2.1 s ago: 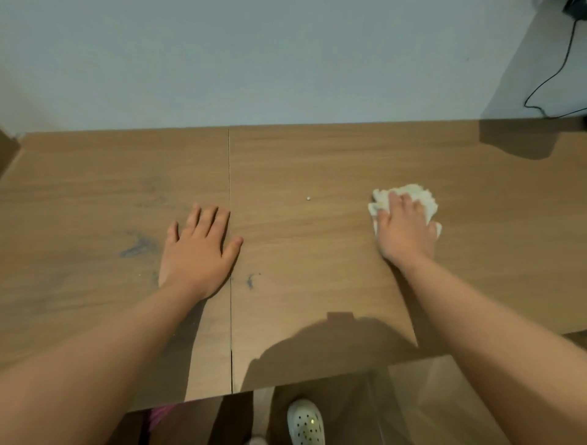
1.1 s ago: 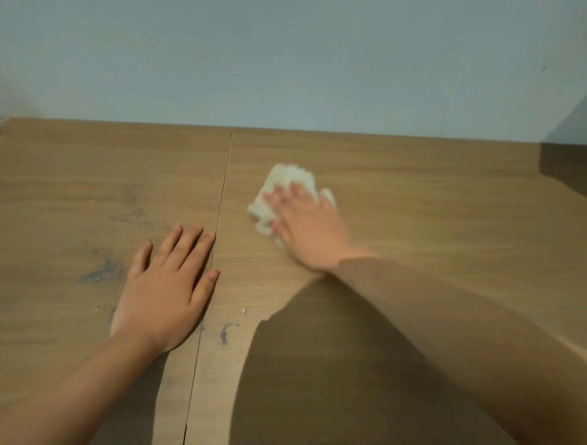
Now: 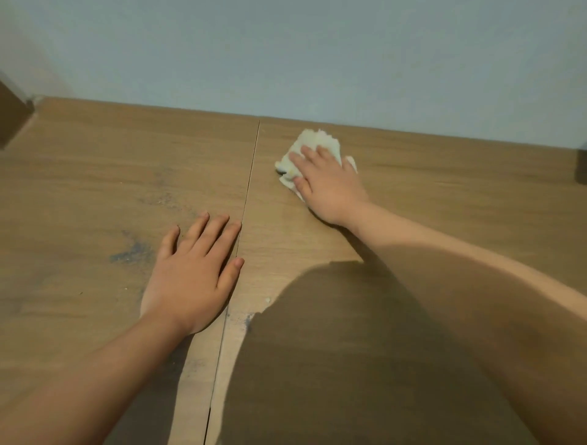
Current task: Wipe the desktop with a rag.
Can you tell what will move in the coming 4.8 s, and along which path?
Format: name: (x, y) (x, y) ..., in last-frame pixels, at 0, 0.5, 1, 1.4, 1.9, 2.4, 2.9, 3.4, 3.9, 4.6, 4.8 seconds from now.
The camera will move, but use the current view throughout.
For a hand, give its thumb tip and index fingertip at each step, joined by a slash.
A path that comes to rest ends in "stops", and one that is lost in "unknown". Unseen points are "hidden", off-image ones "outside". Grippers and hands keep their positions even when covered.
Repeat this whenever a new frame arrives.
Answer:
white polka-dot rag: (315, 161) (301, 206) (322, 243) (354, 316) outside (430, 409) (315, 319) (301, 296) (307, 299) (198, 307) (335, 236)
left hand: (237, 253)/(235, 213) (234, 265)/(232, 217) (174, 337)/(167, 271) (72, 359)/(80, 295) (127, 376)/(132, 308) (119, 389)/(132, 309) (62, 349)/(60, 291) (55, 339)/(44, 282) (29, 356)/(45, 284) (53, 334)/(81, 262) (75, 302)/(99, 241)
right hand: (297, 175)/(293, 151) (281, 226)/(277, 195) (295, 259)/(295, 225) (326, 321)/(333, 281) (405, 427)/(431, 391) (390, 396)/(416, 357) (279, 325)/(297, 284) (268, 297)/(287, 262) (272, 295)/(300, 262) (168, 324)/(180, 275) (306, 232)/(326, 209)

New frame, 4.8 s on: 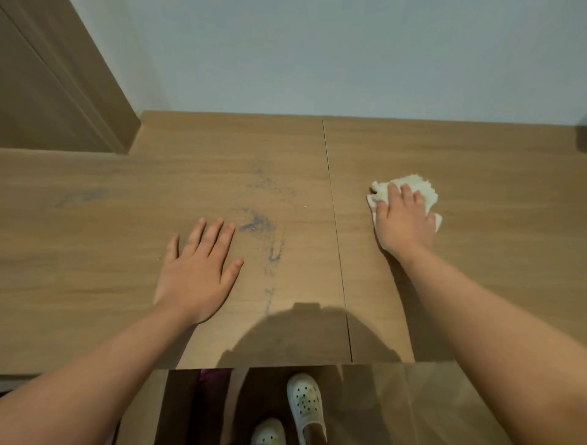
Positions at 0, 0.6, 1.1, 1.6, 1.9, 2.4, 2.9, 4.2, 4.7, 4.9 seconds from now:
white polka-dot rag: (405, 202) (356, 152) (330, 132) (291, 128) (256, 185) (261, 211) (280, 237) (250, 321) (281, 213) (173, 255)
left hand: (237, 256)/(230, 216) (239, 230)/(228, 200) (234, 229)/(218, 202) (214, 222)/(192, 205) (208, 223)/(190, 207) (209, 222)/(192, 202) (191, 275)/(187, 240) (182, 304)/(178, 264) (96, 253)/(85, 224) (92, 249)/(82, 219)
right hand: (383, 200)/(392, 183) (338, 154)/(341, 139) (309, 133)/(316, 118) (275, 131)/(274, 115) (252, 200)/(232, 185) (258, 228)/(235, 213) (272, 254)/(254, 233) (228, 341)/(221, 301) (254, 217)/(267, 194) (148, 278)/(148, 245)

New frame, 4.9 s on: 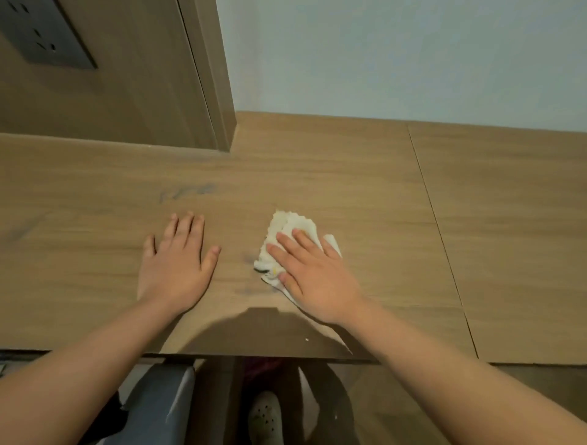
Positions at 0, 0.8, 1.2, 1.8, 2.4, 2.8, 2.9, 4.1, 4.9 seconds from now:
white polka-dot rag: (294, 250) (352, 156) (291, 173) (270, 146) (308, 159) (301, 263) (341, 222) (348, 373) (399, 337)
left hand: (214, 241)/(198, 212) (202, 234)/(196, 208) (195, 236)/(181, 220) (195, 237)/(181, 223) (194, 237)/(183, 217) (217, 255)/(200, 224) (235, 280)/(216, 242) (248, 334)/(250, 289) (362, 298)/(355, 307)
right hand: (277, 270)/(266, 239) (331, 155)/(339, 141) (277, 182)/(270, 161) (254, 150)/(254, 133) (292, 171)/(288, 151) (295, 283)/(270, 258) (327, 235)/(314, 213) (338, 397)/(320, 367) (441, 270)/(378, 287)

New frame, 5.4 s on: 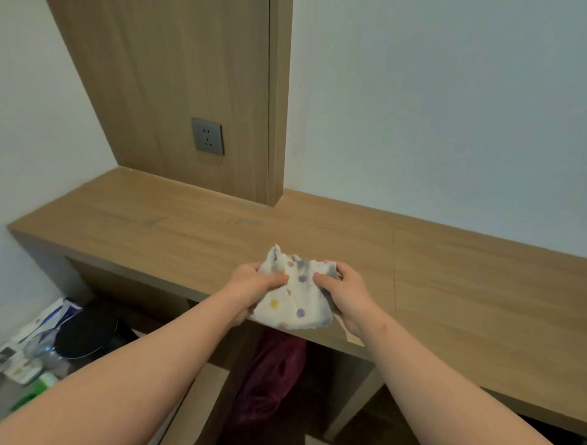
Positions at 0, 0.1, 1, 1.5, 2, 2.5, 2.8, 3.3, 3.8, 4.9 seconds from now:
white polka-dot rag: (293, 292) (267, 282) (125, 227) (152, 228) (125, 222) (63, 217) (146, 202) (138, 180) (111, 174) (217, 203)
left hand: (289, 276)/(285, 272) (261, 262)/(257, 259) (133, 215)/(131, 224) (161, 222)/(154, 211) (137, 216)/(128, 205) (83, 209)/(69, 203) (154, 194)/(158, 193) (154, 180)/(152, 172) (137, 170)/(124, 169) (232, 206)/(238, 199)
right hand: (313, 274)/(313, 266) (307, 270)/(310, 262) (187, 215)/(182, 215) (202, 199)/(195, 200) (208, 201)/(210, 195) (185, 195)/(180, 186) (183, 189)/(178, 184) (192, 182)/(187, 178) (196, 182)/(190, 177) (278, 207)/(279, 204)

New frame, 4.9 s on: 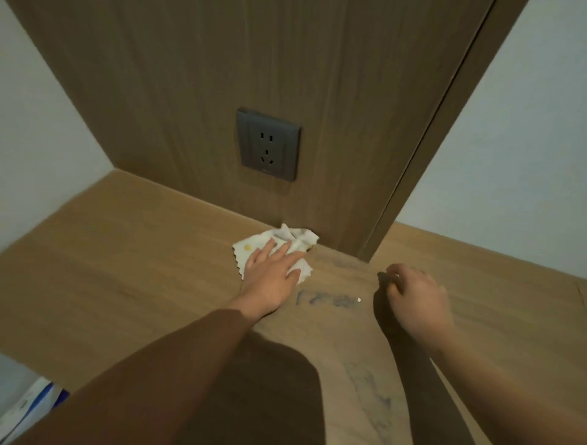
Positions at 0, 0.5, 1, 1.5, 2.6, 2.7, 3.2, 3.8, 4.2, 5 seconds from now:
white polka-dot rag: (273, 252) (279, 254) (343, 268) (347, 297) (371, 288) (366, 300) (384, 354) (397, 311) (261, 308) (287, 322)
left hand: (299, 262)/(306, 244) (303, 242)/(289, 234) (334, 258)/(341, 252) (351, 286)/(363, 280) (385, 286)/(391, 270) (390, 307)/(393, 285) (408, 349)/(405, 334) (418, 272)/(414, 290) (257, 255)/(245, 270) (292, 289)/(288, 270)
right hand: (388, 278)/(384, 266) (400, 293)/(397, 278) (404, 293)/(402, 272) (416, 295)/(412, 269) (460, 309)/(448, 286) (459, 313)/(447, 290) (460, 319)/(444, 298) (462, 312)/(449, 296) (398, 313)/(386, 294) (413, 315)/(409, 289)

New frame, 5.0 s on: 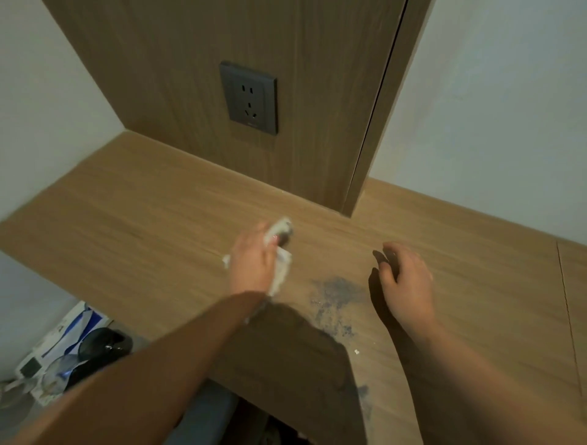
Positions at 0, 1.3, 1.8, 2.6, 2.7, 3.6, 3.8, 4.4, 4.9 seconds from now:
white polka-dot rag: (267, 261) (375, 265) (386, 287) (335, 355) (362, 368) (428, 399) (417, 371) (490, 427) (428, 404)
left hand: (271, 231)/(271, 217) (295, 315)/(287, 292) (280, 297)/(285, 263) (272, 320)/(267, 285) (280, 330)/(276, 294) (318, 356)/(316, 314) (317, 350)/(318, 314) (383, 387)/(378, 337) (327, 345)/(327, 310)
right hand: (382, 260)/(383, 239) (367, 263)/(361, 242) (381, 295)/(372, 269) (346, 369)/(310, 349) (372, 376)/(339, 352) (409, 404)/(411, 367) (396, 386)/(405, 359) (464, 421)/(480, 385) (417, 420)/(425, 380)

